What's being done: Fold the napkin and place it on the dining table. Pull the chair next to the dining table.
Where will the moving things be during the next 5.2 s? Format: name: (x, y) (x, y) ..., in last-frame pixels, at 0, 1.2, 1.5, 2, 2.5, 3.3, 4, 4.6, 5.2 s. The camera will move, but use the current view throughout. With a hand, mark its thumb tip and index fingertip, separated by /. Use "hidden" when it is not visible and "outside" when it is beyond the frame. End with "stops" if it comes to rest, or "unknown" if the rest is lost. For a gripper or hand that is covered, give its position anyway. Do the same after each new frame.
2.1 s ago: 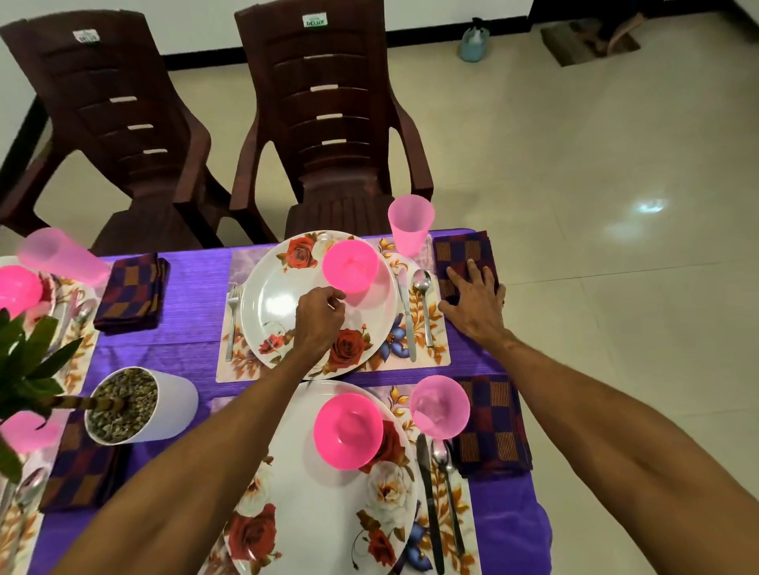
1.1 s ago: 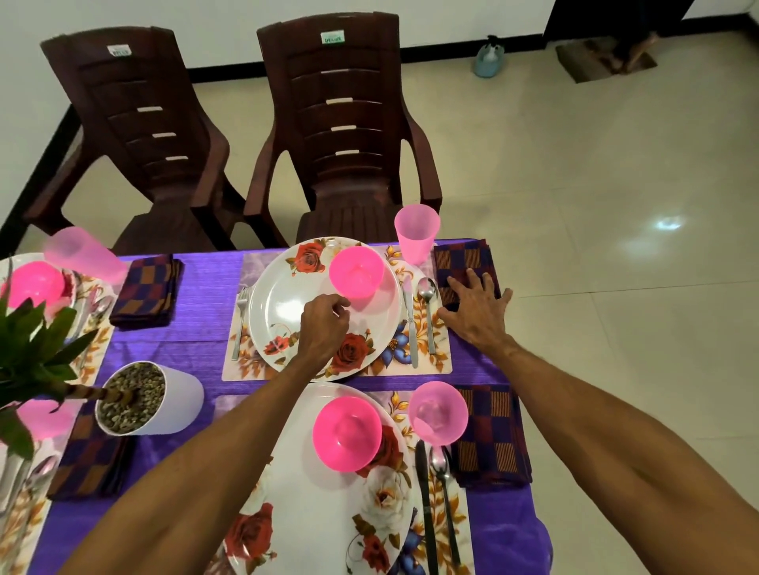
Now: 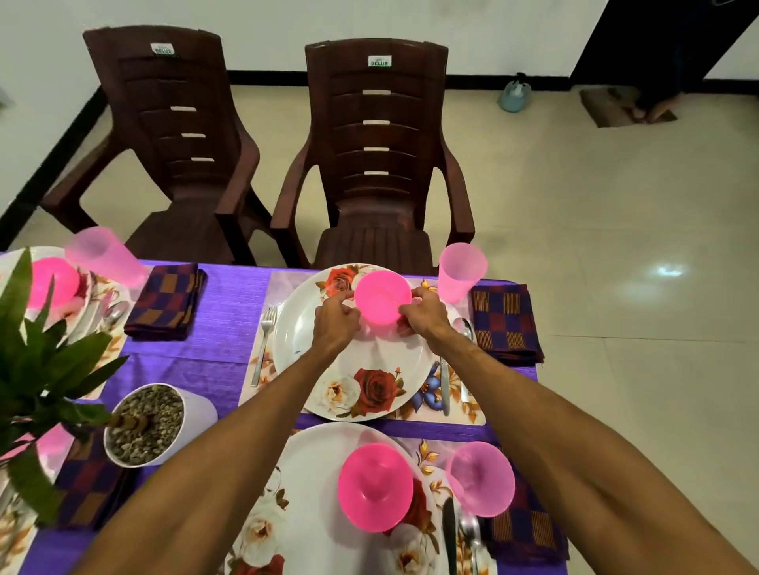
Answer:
left hand: (355, 310)/(351, 291) (341, 366)/(344, 337) (323, 432)/(321, 400) (217, 525)/(228, 491) outside outside outside outside outside
right hand: (406, 314)/(407, 297) (427, 353)/(433, 332) (405, 432)/(407, 399) (288, 521)/(293, 487) outside/(46, 550) outside outside outside outside

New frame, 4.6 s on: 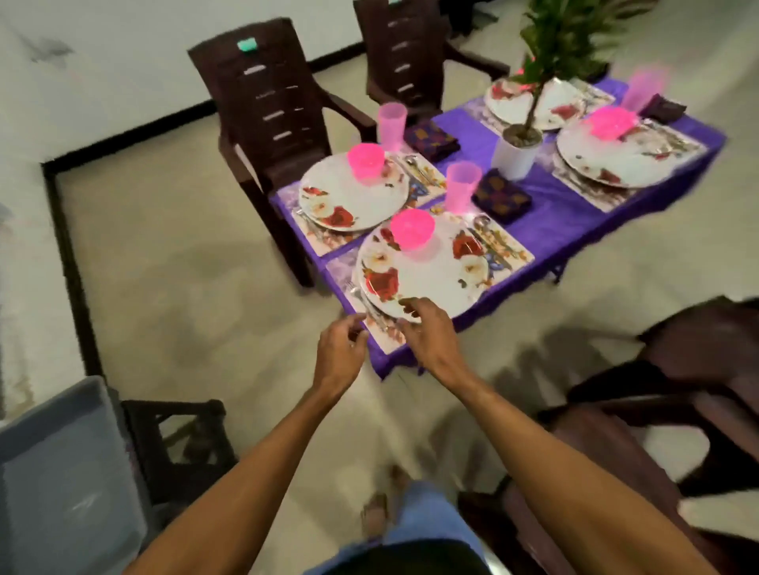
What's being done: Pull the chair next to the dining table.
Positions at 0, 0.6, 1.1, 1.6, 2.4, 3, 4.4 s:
brown plastic armchair: (617, 486) (617, 486) (617, 486) (617, 486) (691, 572) (599, 483) (591, 473)
left hand: (363, 334)/(364, 318) (561, 563)/(562, 535) outside outside outside outside outside
right hand: (399, 319)/(401, 302) outside/(628, 545) outside outside outside outside outside

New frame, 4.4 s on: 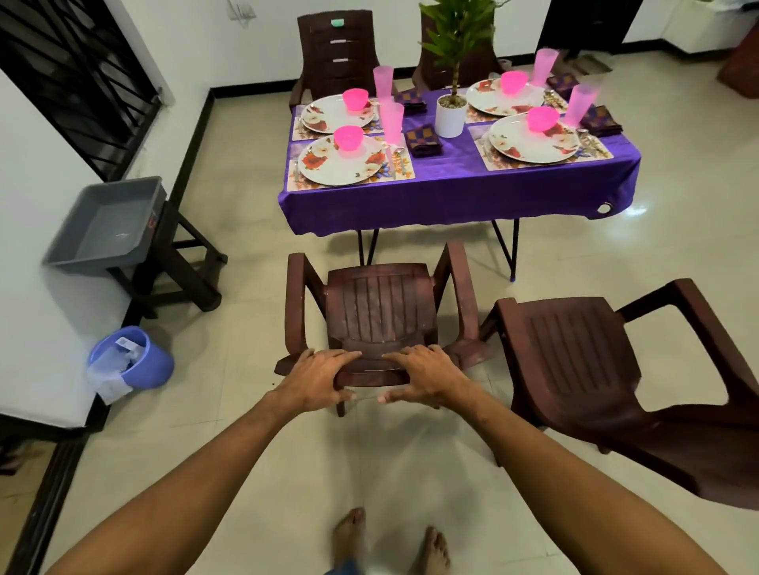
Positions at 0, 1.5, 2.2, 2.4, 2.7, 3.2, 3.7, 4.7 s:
brown plastic armchair: (617, 385) (637, 392) (610, 335) (604, 315) (607, 300) (612, 296) (606, 293) (563, 305)
left hand: (357, 392)/(358, 348) outside (709, 402)/(725, 377) (691, 366)/(711, 344) (698, 341)/(714, 319) (702, 337)/(721, 315) (688, 334)/(705, 312) (660, 321)/(627, 280)
right hand: (378, 397)/(385, 353) outside outside/(732, 380) outside/(715, 349) outside/(722, 325) outside/(733, 321) outside/(717, 315) (695, 308)/(657, 283)

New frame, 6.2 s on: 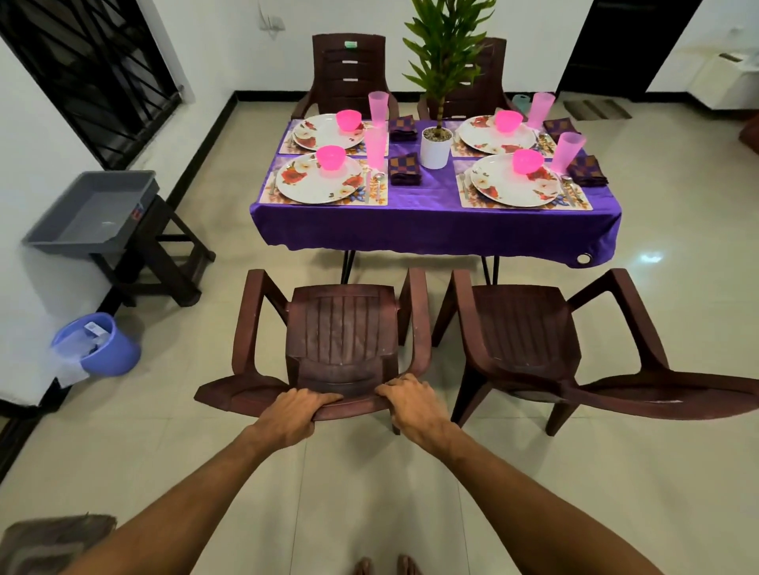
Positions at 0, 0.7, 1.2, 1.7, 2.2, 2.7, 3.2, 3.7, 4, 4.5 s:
brown plastic armchair: (336, 353) (336, 355) (328, 255) stops
left hand: (308, 416)/(339, 390) (323, 446)/(337, 397) (210, 340)/(216, 321) (149, 245)/(156, 235) (162, 152)/(169, 145) (207, 99)/(215, 95) (248, 59)/(255, 58) (299, 16)/(305, 16) (333, 21)/(339, 21) (365, 29)/(367, 30)
right hand: (391, 402)/(375, 389) (347, 423)/(363, 394) (251, 332)/(267, 324) (185, 248)/(199, 242) (188, 162)/(199, 159) (221, 103)/(231, 105) (259, 63)/(268, 65) (303, 33)/(310, 36) (329, 22)/(334, 37) (346, 28)/(345, 42)

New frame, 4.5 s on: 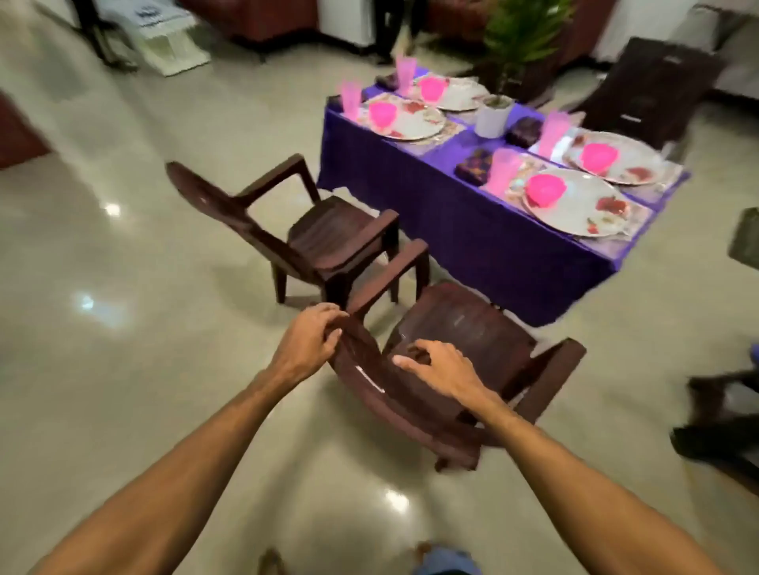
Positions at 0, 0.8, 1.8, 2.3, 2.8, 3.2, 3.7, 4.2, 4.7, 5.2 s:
brown plastic armchair: (445, 362) (436, 353) (440, 353) (442, 349) (443, 349) (446, 347) (444, 344) (458, 357) stops
brown plastic armchair: (302, 231) (302, 231) (302, 231) (302, 231) (302, 231) (302, 231) (302, 231) (302, 231) (285, 225) (288, 217)
left hand: (337, 333)/(345, 318) (328, 358)/(349, 350) (338, 344)/(356, 351) (338, 335)/(360, 342) (340, 332)/(361, 339) (342, 331)/(362, 333) (336, 345)/(361, 328) (238, 203)/(249, 189) (184, 208)/(205, 200) (188, 180)/(210, 186)
right hand: (395, 355)/(409, 354) (411, 437)/(410, 411) (430, 417)/(425, 397) (426, 409)/(420, 393) (419, 408)/(417, 393) (419, 408)/(417, 389) (355, 385)/(396, 367) (250, 239)/(278, 220) (224, 241)/(242, 220) (237, 216)/(240, 213)

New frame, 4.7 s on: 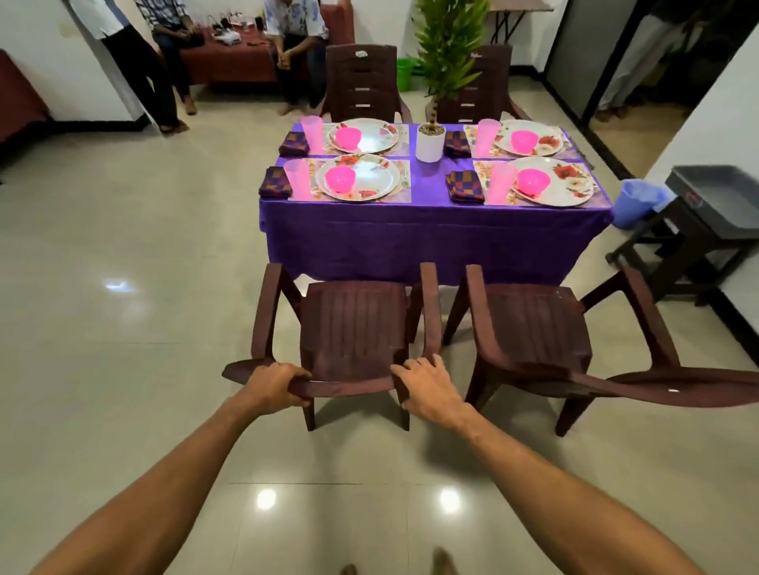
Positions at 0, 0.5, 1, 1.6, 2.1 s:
brown plastic armchair: (350, 341) (337, 330) (332, 337) stops
left hand: (309, 403)/(311, 376) (264, 369)/(290, 356) (268, 376)/(288, 364) (274, 375)/(294, 361) (273, 380)/(293, 365)
right hand: (405, 402)/(394, 365) (376, 365)/(366, 360) (371, 375)/(361, 366) (374, 369)/(368, 361) (374, 374)/(368, 364)

